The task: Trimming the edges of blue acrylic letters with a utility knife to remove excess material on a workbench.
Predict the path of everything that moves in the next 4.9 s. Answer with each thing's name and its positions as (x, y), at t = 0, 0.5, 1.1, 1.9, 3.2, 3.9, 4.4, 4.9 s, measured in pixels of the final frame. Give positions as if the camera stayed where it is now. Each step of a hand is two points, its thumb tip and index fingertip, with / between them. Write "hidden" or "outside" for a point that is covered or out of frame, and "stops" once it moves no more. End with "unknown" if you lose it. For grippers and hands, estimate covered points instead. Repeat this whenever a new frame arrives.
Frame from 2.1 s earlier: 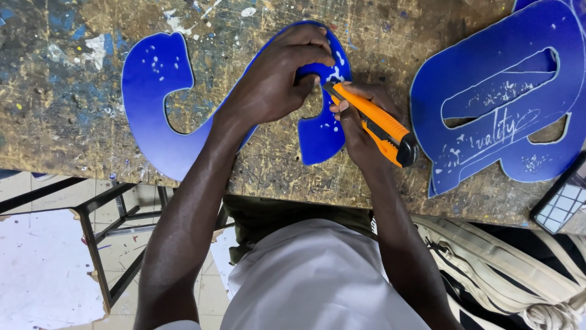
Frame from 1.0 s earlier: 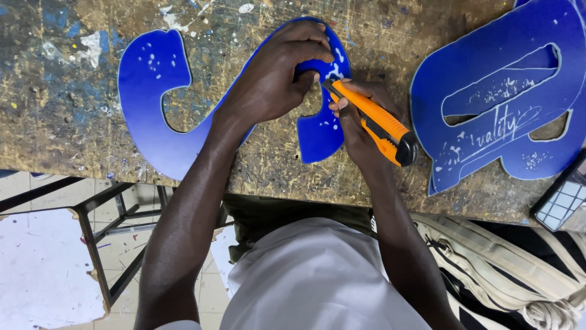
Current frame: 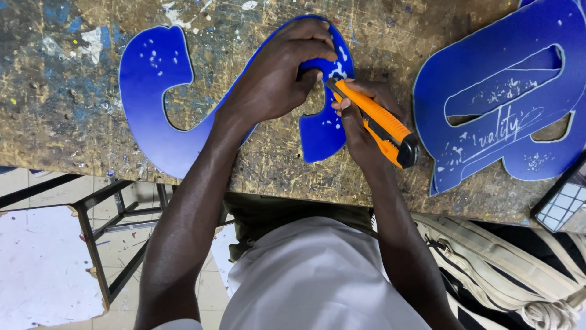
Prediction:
orange utility knife: (375, 121) (374, 120) (375, 121) (369, 125) (364, 136) (364, 140) (364, 146) (374, 127)
left hand: (321, 72)/(336, 57) (321, 70)/(337, 57) (321, 70)/(337, 57) (321, 71)/(335, 57) (319, 66)/(334, 55) (320, 66)/(335, 54) (317, 66)/(333, 56) (314, 58)/(325, 37)
right hand: (344, 100)/(350, 87) (344, 98)/(348, 84) (344, 98)/(348, 85) (341, 101)/(345, 91) (340, 113)/(339, 104) (343, 112)/(343, 106) (343, 116)/(346, 109) (348, 106)/(348, 94)

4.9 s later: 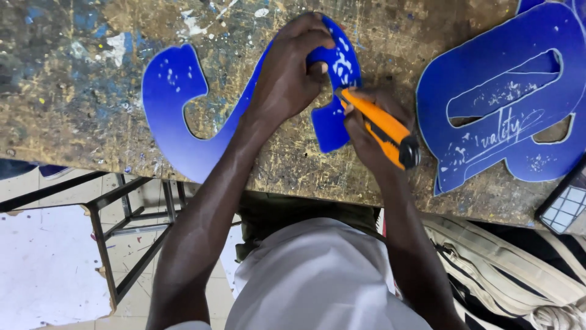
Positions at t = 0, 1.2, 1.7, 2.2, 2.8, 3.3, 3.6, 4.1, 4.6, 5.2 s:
blue acrylic letter S: (244, 114) (276, 121) (276, 122) (287, 122) (288, 122) (288, 123) (289, 123) stops
orange utility knife: (378, 126) (386, 119) (384, 123) (391, 98) (386, 106) (385, 108) (382, 111) (401, 86) (406, 76) (408, 74)
left hand: (321, 63)/(331, 43) (333, 62)/(345, 56) (328, 62)/(343, 57) (319, 45)/(332, 30) (320, 47)/(331, 30) (318, 48)/(331, 31) (318, 48)/(330, 31) (322, 52)/(336, 44) (335, 62)/(338, 50) (338, 64)/(339, 50)
right hand: (354, 107)/(353, 95) (358, 102)/(363, 88) (357, 102)/(362, 91) (361, 83)/(366, 64) (359, 87)/(365, 71) (359, 85)/(366, 75) (355, 89)/(366, 77) (373, 74)/(368, 60) (374, 67)/(366, 57) (375, 66)/(367, 56)

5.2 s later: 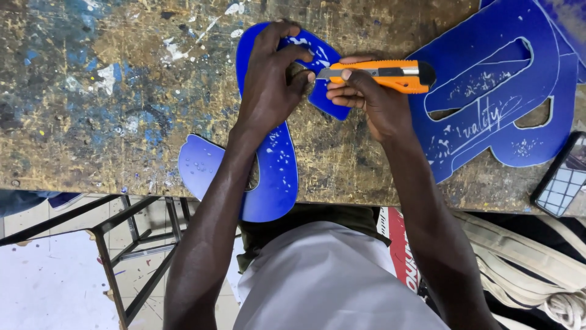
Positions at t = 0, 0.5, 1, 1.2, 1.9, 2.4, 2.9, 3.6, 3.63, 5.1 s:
orange utility knife: (377, 75) (377, 78) (375, 71) (377, 75) (377, 78) (376, 79) (376, 78) (378, 83) (378, 84) (418, 110)
left hand: (312, 72)/(311, 59) (311, 71)/(309, 60) (311, 73)/(309, 60) (313, 69)/(309, 59) (312, 70)/(308, 59) (312, 70)/(307, 59) (310, 69)/(307, 58) (310, 68)/(312, 60) (313, 68)/(314, 60) (342, 105)/(313, 55)
right hand: (345, 71)/(339, 62) (346, 72)/(340, 62) (339, 71)/(333, 62) (342, 70)/(338, 59) (346, 71)/(339, 61) (345, 73)/(339, 60) (344, 72)/(339, 60) (348, 73)/(343, 62) (349, 75)/(345, 62) (422, 126)/(410, 109)

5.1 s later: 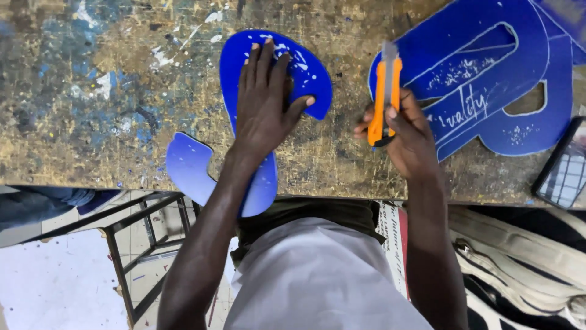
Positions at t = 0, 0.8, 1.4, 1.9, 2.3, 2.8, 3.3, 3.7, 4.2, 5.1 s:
blue acrylic letter S: (247, 126) (225, 114) (223, 111) (229, 101) (230, 99) (230, 98) (243, 105) (264, 89) (248, 83) (240, 57)
orange utility knife: (385, 96) (358, 126) (346, 132) (352, 137) (347, 131) (363, 107) (355, 109) (378, 113) (320, 58) (297, 83)
left hand: (314, 96)/(286, 53) (313, 161)/(305, 101) (301, 123)/(271, 75) (286, 114)/(287, 87) (289, 115)/(288, 90) (281, 111)/(283, 102) (306, 117)/(308, 106) (317, 80)/(304, 36) (230, 147)/(226, 117) (266, 97)/(260, 74)
right hand: (390, 111)/(379, 96) (353, 107)/(345, 107) (335, 113)/(335, 96) (343, 116)/(341, 100) (336, 127)/(339, 94) (357, 108)/(376, 81) (351, 107)/(363, 72) (377, 103)/(398, 77) (314, 69)/(308, 39) (287, 68)/(281, 42)

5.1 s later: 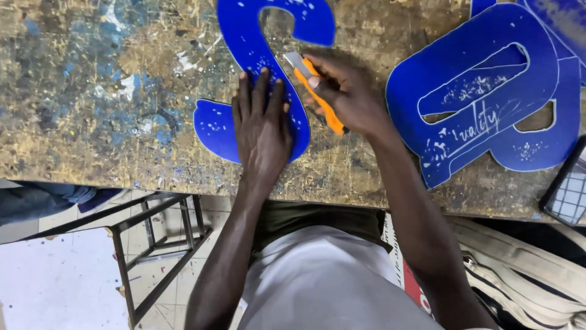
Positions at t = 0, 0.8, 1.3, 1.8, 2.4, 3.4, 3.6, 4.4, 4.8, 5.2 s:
blue acrylic letter S: (263, 66) (266, 73) (261, 76) (265, 100) stops
orange utility knife: (317, 93) (346, 133) (346, 123) (343, 143) (352, 142) (348, 138) (348, 139) (348, 137) (351, 132) (348, 131)
left hand: (285, 106)/(281, 82) (308, 150)/(296, 131) (310, 152)/(300, 138) (307, 184)/(302, 174) (308, 184)/(295, 186) stops
right hand: (309, 79)/(303, 54) (330, 125)/(328, 99) (345, 122)/(334, 102) (326, 137)/(322, 131) (326, 132)/(328, 140) (319, 128)/(324, 133) (317, 127)/(323, 134) (316, 130)/(327, 136) stops

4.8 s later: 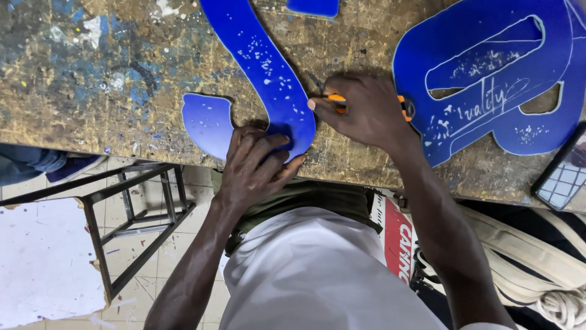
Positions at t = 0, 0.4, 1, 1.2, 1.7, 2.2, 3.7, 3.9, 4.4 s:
orange utility knife: (353, 103) (350, 101) (348, 103) (347, 103) (348, 105) (348, 107) (349, 117) stops
right hand: (313, 99)/(331, 103) (318, 100)/(329, 107) (316, 89)/(327, 96) (314, 89)/(325, 97) (318, 99)/(325, 98) (318, 102)/(327, 102) (319, 111)/(329, 112) (314, 117)/(331, 114) (311, 118)/(340, 127)

